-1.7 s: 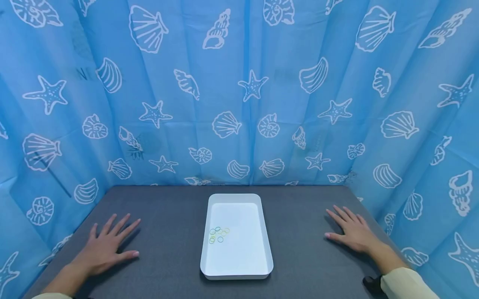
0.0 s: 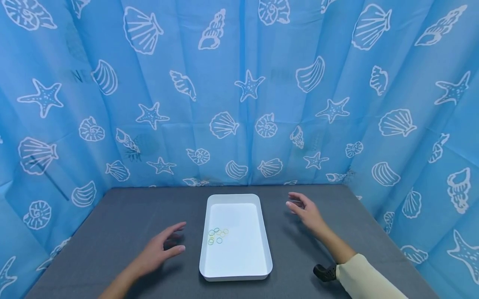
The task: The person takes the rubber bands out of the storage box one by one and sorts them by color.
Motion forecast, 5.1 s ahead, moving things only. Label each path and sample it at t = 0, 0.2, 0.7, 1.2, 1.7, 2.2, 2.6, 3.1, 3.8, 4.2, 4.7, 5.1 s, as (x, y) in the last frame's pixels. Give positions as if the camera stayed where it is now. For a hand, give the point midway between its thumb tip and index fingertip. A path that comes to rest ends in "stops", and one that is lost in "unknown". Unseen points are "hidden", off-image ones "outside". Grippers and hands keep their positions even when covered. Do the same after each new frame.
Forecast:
yellow rubber band: (225, 232) (225, 232) (225, 232) (225, 232) (225, 232) (225, 232) (225, 232) (225, 232) (224, 232) (225, 231) (227, 227) (233, 216)
left hand: (191, 233) (193, 233) (202, 236) (207, 235) (210, 239) stops
right hand: (292, 199) (287, 197) (271, 192) (257, 190) (239, 197) (229, 209) (226, 219) (229, 228) (229, 231) (230, 230) (234, 224) (239, 214)

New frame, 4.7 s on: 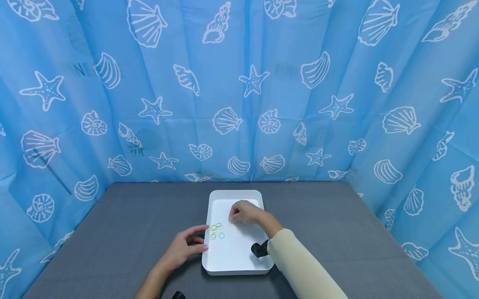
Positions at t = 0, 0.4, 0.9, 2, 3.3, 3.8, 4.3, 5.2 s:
yellow rubber band: (230, 223) (236, 212) (252, 201) (273, 207) stops
right hand: (236, 220) (241, 210) (257, 199) (278, 204) (277, 200) (268, 190) (253, 189) (231, 208)

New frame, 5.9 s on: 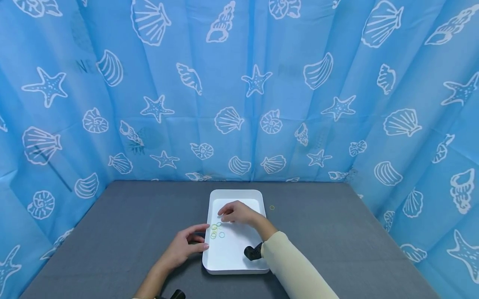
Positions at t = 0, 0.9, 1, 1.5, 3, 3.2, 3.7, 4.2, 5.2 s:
teal rubber band: (219, 223) (219, 225) (219, 225) (220, 224) (246, 215) (254, 214) (269, 216) (275, 216) (279, 208)
right hand: (224, 217) (224, 224) (225, 225) (226, 222) (251, 212) (259, 213) (274, 214) (280, 214) (284, 207)

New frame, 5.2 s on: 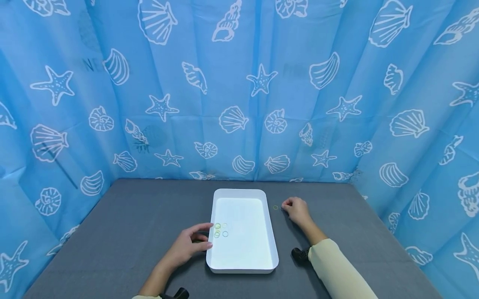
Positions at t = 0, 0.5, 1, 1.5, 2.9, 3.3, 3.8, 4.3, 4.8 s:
right hand: (288, 207) (287, 206) (287, 206) (283, 199) (241, 203) (233, 214) (230, 223) (231, 227) (232, 226)

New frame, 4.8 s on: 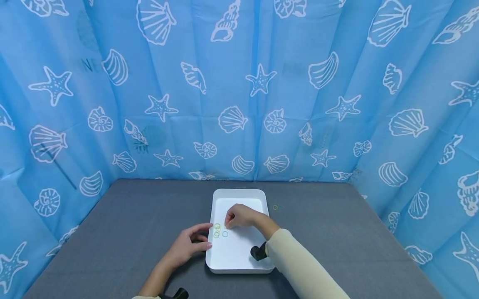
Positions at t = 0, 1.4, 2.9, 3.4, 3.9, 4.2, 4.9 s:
yellow rubber band: (226, 227) (248, 206) (275, 211) stops
right hand: (231, 227) (253, 205) (282, 210) stops

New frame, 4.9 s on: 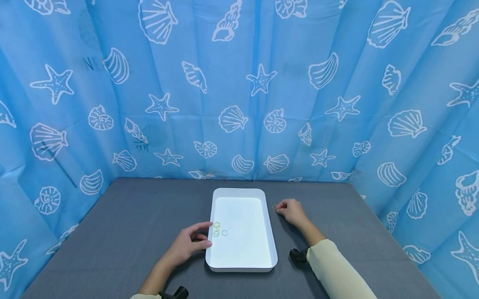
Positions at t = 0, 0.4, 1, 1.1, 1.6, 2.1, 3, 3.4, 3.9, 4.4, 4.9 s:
right hand: (282, 211) (283, 211) (279, 202) (278, 201) (265, 195) (249, 199) (233, 222) (231, 227) (228, 233) (230, 234) (232, 233)

